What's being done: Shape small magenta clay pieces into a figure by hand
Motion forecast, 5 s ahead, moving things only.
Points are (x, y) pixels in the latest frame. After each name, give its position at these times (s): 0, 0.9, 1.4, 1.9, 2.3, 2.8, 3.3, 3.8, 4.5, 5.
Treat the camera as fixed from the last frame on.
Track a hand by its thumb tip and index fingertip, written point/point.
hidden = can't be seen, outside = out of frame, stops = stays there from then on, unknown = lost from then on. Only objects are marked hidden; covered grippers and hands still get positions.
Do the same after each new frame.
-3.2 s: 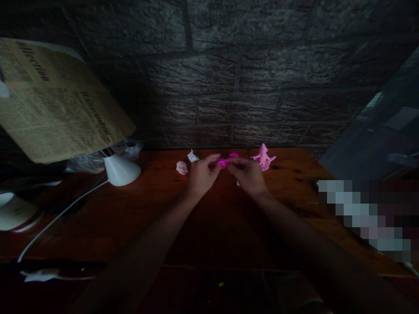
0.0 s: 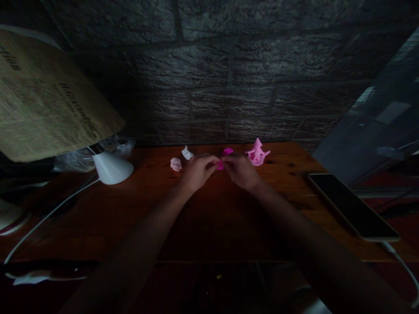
small magenta clay piece: (220, 165) (217, 166) (223, 167) (219, 160) (222, 160) (225, 160) (225, 163) (228, 163) (225, 162) (222, 162)
left hand: (218, 165)/(221, 164) (216, 164)/(220, 162) (222, 167)/(225, 161) (219, 159)/(219, 155) (220, 160)/(223, 156) (223, 162)/(228, 156) (222, 163)/(229, 156) (224, 164)/(233, 160) (224, 163)/(226, 157) (220, 162)/(221, 159)
right hand: (224, 163)/(216, 167) (247, 165)/(246, 153) (289, 164)/(285, 158) (224, 163)/(220, 158) (226, 161)/(222, 158) (226, 159)/(223, 158) (227, 163)/(226, 158) (229, 163)/(228, 159) (227, 161)/(226, 158) (223, 167)/(221, 160)

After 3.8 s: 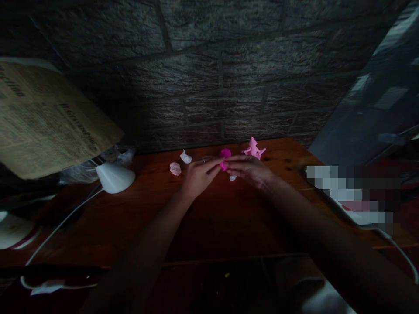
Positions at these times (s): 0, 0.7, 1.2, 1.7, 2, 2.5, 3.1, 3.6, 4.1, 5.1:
small magenta clay piece: (224, 165) (221, 164) (218, 164) (221, 163) (220, 163) (222, 167) (224, 170) (225, 171) (226, 172) (227, 175)
left hand: (220, 166)/(228, 162) (220, 165)/(222, 159) (217, 164)/(218, 161) (218, 164)/(219, 157) (218, 165)/(221, 159) (218, 166)/(224, 164) (220, 168)/(227, 164) (221, 168)/(227, 167) (221, 169)/(228, 167) (223, 169)/(230, 161)
right hand: (224, 165)/(224, 160) (222, 163)/(222, 160) (219, 169)/(217, 162) (220, 165)/(218, 160) (221, 167)/(218, 162) (222, 166)/(221, 162) (224, 166)/(223, 164) (224, 163)/(221, 165) (224, 167)/(220, 167) (223, 166)/(219, 169)

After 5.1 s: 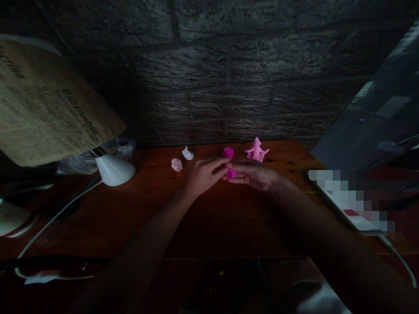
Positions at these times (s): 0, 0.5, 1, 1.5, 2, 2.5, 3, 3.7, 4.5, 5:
small magenta clay piece: (230, 174) (223, 163) (226, 165) (229, 166) (230, 168) (228, 169) (227, 164) (228, 160) (221, 161) (223, 164)
left hand: (227, 167)/(234, 160) (221, 164)/(226, 159) (225, 165)/(228, 170) (226, 165)/(230, 168) (227, 168)/(231, 163) (226, 166)/(231, 165) (229, 166)/(232, 161) (224, 159)/(227, 157) (224, 161)/(225, 157) (225, 165)/(227, 160)
right hand: (227, 164)/(223, 167) (228, 164)/(226, 161) (227, 158)/(226, 164) (227, 160)/(226, 161) (227, 162)/(226, 162) (225, 160)/(224, 164) (229, 152)/(228, 164) (228, 158)/(226, 159) (226, 160)/(225, 161) (223, 162)/(221, 163)

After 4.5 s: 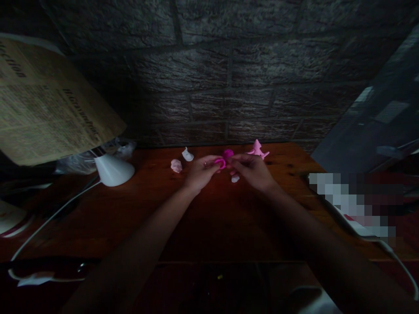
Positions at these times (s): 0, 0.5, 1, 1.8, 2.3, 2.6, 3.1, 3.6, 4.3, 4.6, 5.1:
small magenta clay piece: (220, 163) (222, 166) (226, 161) (231, 160) (227, 155) (226, 155) (227, 158) stops
right hand: (226, 161)/(225, 163) (223, 163)/(221, 165) (226, 160)/(220, 161) (230, 162)/(226, 157) (238, 156)/(229, 150) (230, 158)/(225, 154) (229, 159)/(225, 157) (229, 160)/(223, 158) (229, 158)/(226, 153) (230, 158)/(230, 151) (228, 162)/(228, 153)

